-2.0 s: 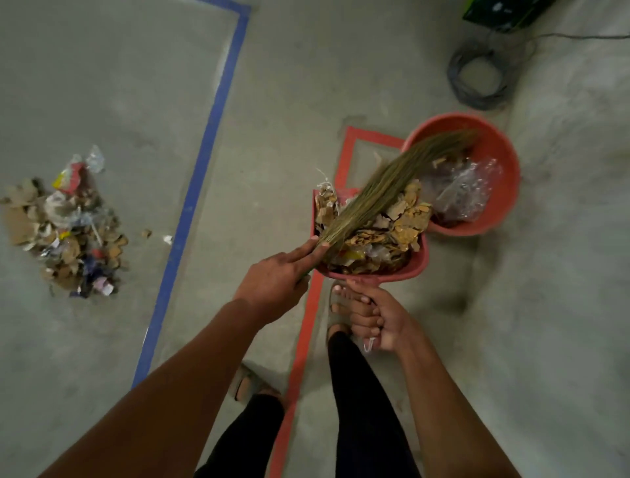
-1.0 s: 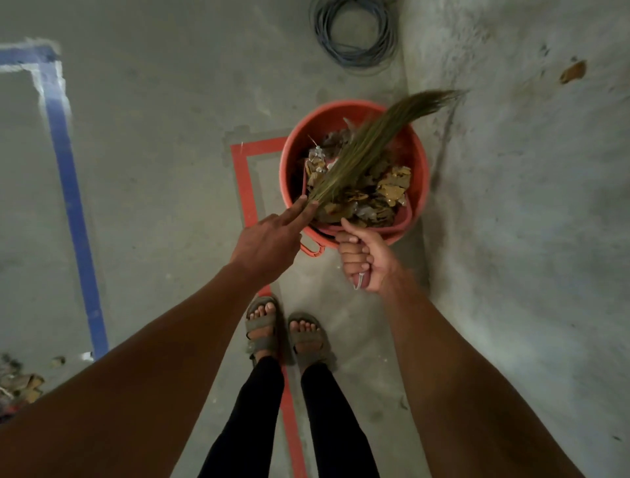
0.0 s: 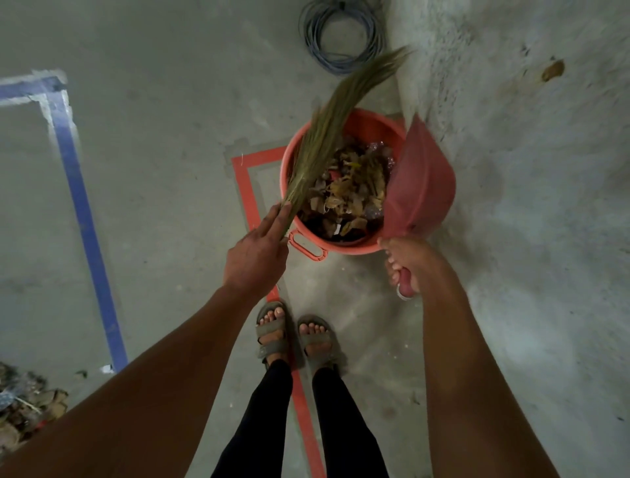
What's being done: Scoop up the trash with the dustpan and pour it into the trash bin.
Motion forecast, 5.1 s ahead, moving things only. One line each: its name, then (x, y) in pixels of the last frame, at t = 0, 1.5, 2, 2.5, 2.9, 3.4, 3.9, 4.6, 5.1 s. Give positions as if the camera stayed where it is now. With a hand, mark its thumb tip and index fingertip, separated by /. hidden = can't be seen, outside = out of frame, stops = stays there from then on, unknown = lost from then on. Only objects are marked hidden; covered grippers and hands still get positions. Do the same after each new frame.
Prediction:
grass broom with green handle: (310, 163) (263, 187) (263, 188) (249, 203) (189, 267) (141, 306) (77, 384) (41, 443) outside
pink dustpan: (417, 192) (354, 200) (350, 194) (354, 205) (292, 197) (177, 254) (45, 359) outside outside
left hand: (284, 239)/(286, 199) (267, 229)/(254, 203) (267, 230)/(253, 205) (254, 243)/(245, 225) (219, 295)/(207, 290) (175, 328)/(164, 323) (106, 418)/(95, 406) (89, 473)/(66, 467) (9, 369)/(14, 363)
right hand: (379, 243)/(386, 256) (330, 195)/(342, 204) (323, 196)/(337, 202) (321, 216)/(327, 231) (256, 225)/(268, 243) (167, 294)/(182, 304) (62, 399)/(75, 403) (23, 447)/(28, 451) outside

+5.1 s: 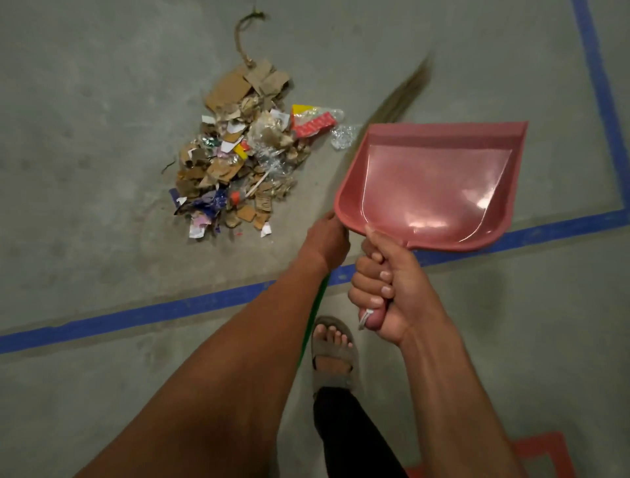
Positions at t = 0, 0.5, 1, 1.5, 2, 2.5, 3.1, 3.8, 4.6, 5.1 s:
grass broom with green handle: (359, 148) (288, 174) (279, 208) (245, 282) (165, 238) (178, 175) (150, 238) (182, 260) (158, 248) (185, 210)
pink dustpan: (431, 191) (416, 194) (383, 206) (328, 260) (277, 275) (294, 228) (271, 255) (262, 271) (263, 276) (262, 294)
pile of mixed paper and wrapper trash: (241, 148) (234, 150) (228, 151) (199, 174) (199, 174) (211, 156) (211, 173) (213, 174) (211, 159) (233, 152)
left hand: (343, 230)/(344, 227) (288, 227)/(279, 199) (271, 282)/(269, 245) (226, 353)/(223, 320) (163, 307)/(144, 275) (187, 237)/(181, 211) (162, 292)/(146, 266) (181, 326)/(168, 297) (162, 310)/(146, 283) (181, 263)/(164, 227)
right hand: (366, 230)/(379, 257) (361, 235)/(375, 256) (332, 255)/(347, 276) (286, 314)/(301, 340) (239, 322)/(252, 349) (255, 269)/(267, 292) (236, 301)/(249, 323) (229, 319)/(243, 341) (229, 325)/(243, 344) (237, 333)/(253, 354)

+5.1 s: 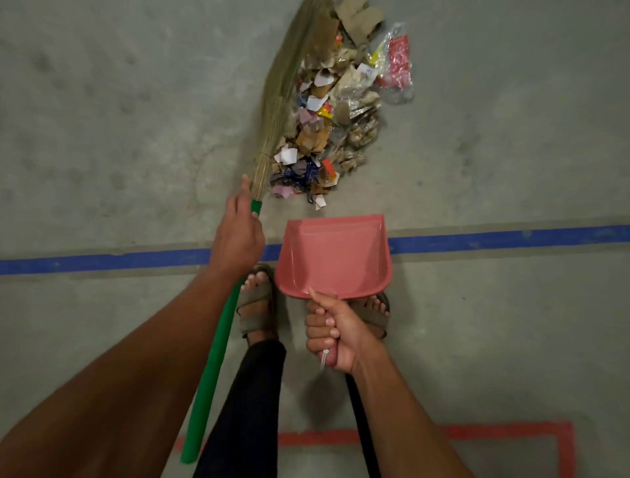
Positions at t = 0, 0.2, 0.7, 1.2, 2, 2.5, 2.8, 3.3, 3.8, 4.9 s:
grass broom with green handle: (264, 163) (276, 145) (277, 124) (312, 109) (294, 124) (309, 160) (307, 149) (339, 191) (394, 197) outside
pink dustpan: (334, 258) (323, 249) (302, 218) (333, 180) (344, 185) (352, 189) (355, 193) (377, 204) (443, 215) outside
pile of mixed paper and wrapper trash: (333, 108) (331, 113) (320, 116) (331, 115) (333, 152) (329, 154) (334, 152) (317, 118) stops
left hand: (254, 216)/(242, 177) (262, 194)/(257, 159) (253, 165)/(255, 134) (284, 143)/(291, 112) (259, 166)/(262, 139) (270, 201)/(273, 175) (269, 193)/(273, 166) (287, 223)/(301, 195) (324, 246)/(344, 207) outside
right hand: (307, 290)/(322, 313) (299, 273)/(311, 294) (289, 239)/(293, 259) (322, 201)/(325, 219) (316, 207)/(329, 220) (323, 212)/(336, 225) (323, 218)/(335, 232) (332, 234)/(345, 241) (371, 242)/(396, 260) outside

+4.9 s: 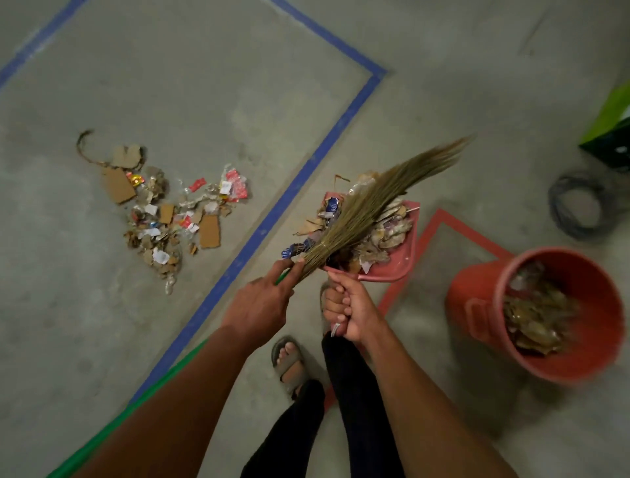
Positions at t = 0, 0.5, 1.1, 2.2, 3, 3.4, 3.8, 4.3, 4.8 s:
grass broom with green handle: (340, 232) (506, 310) (615, 342) (583, 308) (573, 305) (569, 300) (571, 310) (561, 305) (538, 291)
pink dustpan: (374, 246) (534, 339) outside outside outside (601, 347) (624, 361) (595, 342) (582, 318)
left hand: (290, 292)/(299, 257) (428, 344)/(458, 315) (543, 367)/(573, 344) (536, 350)/(542, 321) (533, 337)/(536, 313) (527, 331)/(532, 308) (527, 339)/(534, 317) (521, 337)/(526, 314) (503, 321)/(509, 298)
right hand: (328, 276)/(340, 289) (472, 345)/(484, 367) (588, 361)/(606, 381) (623, 387)/outside (597, 358)/(615, 376) (553, 321)/(580, 335) (578, 334)/(609, 353) (556, 320)/(574, 331) (555, 310)/(571, 326)

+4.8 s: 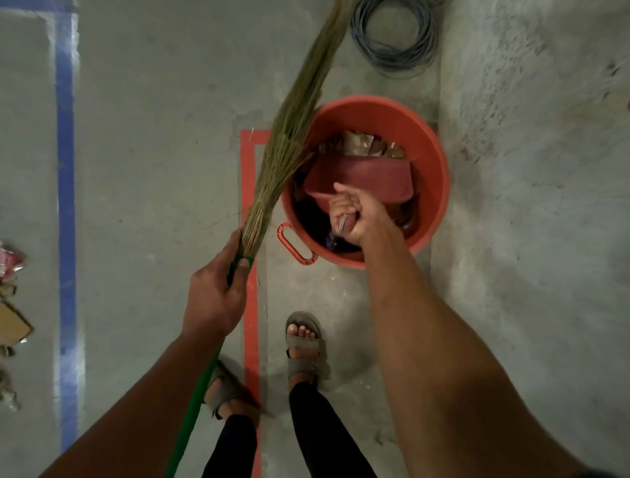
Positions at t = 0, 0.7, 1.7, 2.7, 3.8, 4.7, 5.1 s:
grass broom with green handle: (268, 192) (274, 222) (153, 277) outside outside outside outside
pink dustpan: (361, 182) (364, 210) (187, 248) outside outside outside outside
pile of mixed paper and wrapper trash: (12, 317) (12, 317) (12, 317) (12, 317) outside outside outside
left hand: (243, 258)/(235, 225) (241, 299)/(236, 265) (154, 309)/(160, 309) outside (15, 389)/outside outside outside
right hand: (333, 191)/(353, 200) (332, 218)/(348, 230) (162, 285)/(172, 303) outside outside outside outside

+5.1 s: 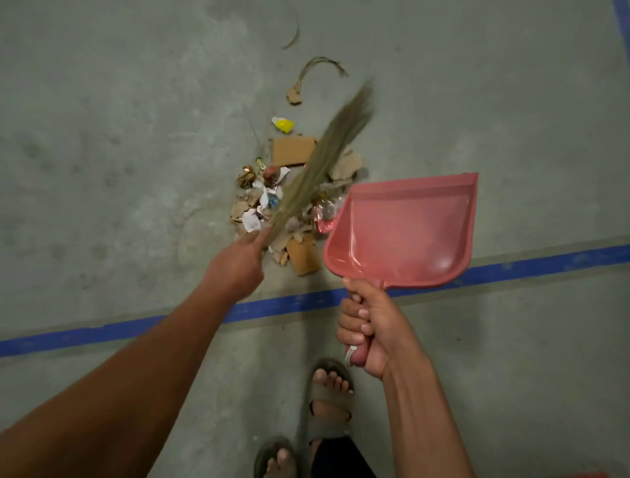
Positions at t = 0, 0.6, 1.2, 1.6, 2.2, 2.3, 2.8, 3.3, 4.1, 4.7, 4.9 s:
grass broom with green handle: (295, 197) (262, 102) (227, 127) (253, 161) (215, 218) (240, 225) (231, 99) (275, 124) (299, 175) (302, 173) (281, 216)
pink dustpan: (402, 235) (369, 210) (360, 210) (354, 209) (342, 233) (341, 235) (337, 160) (355, 147) (370, 209) (388, 213) (384, 237)
pile of mixed paper and wrapper trash: (290, 197) (272, 193) (272, 193) (270, 202) (269, 218) (273, 222) (276, 223) (276, 223) (276, 223) (290, 227) (291, 228)
left hand: (256, 256)/(270, 223) (253, 148)/(252, 131) (202, 185)/(202, 155) (218, 209)/(228, 188) (191, 278)/(193, 253) (204, 287)/(210, 260) (217, 158)/(212, 126) (232, 174)/(248, 151) (262, 215)/(268, 195) (267, 204)/(277, 188) (237, 256)/(242, 233)
right hand: (342, 282)/(360, 296) (320, 261)/(335, 273) (310, 265)/(324, 276) (306, 264)/(319, 275) (294, 292)/(310, 303) (293, 292)/(309, 304) (293, 212)/(310, 221) (308, 196)/(325, 205) (319, 261)/(334, 270) (333, 264)/(351, 275) (328, 287)/(345, 300)

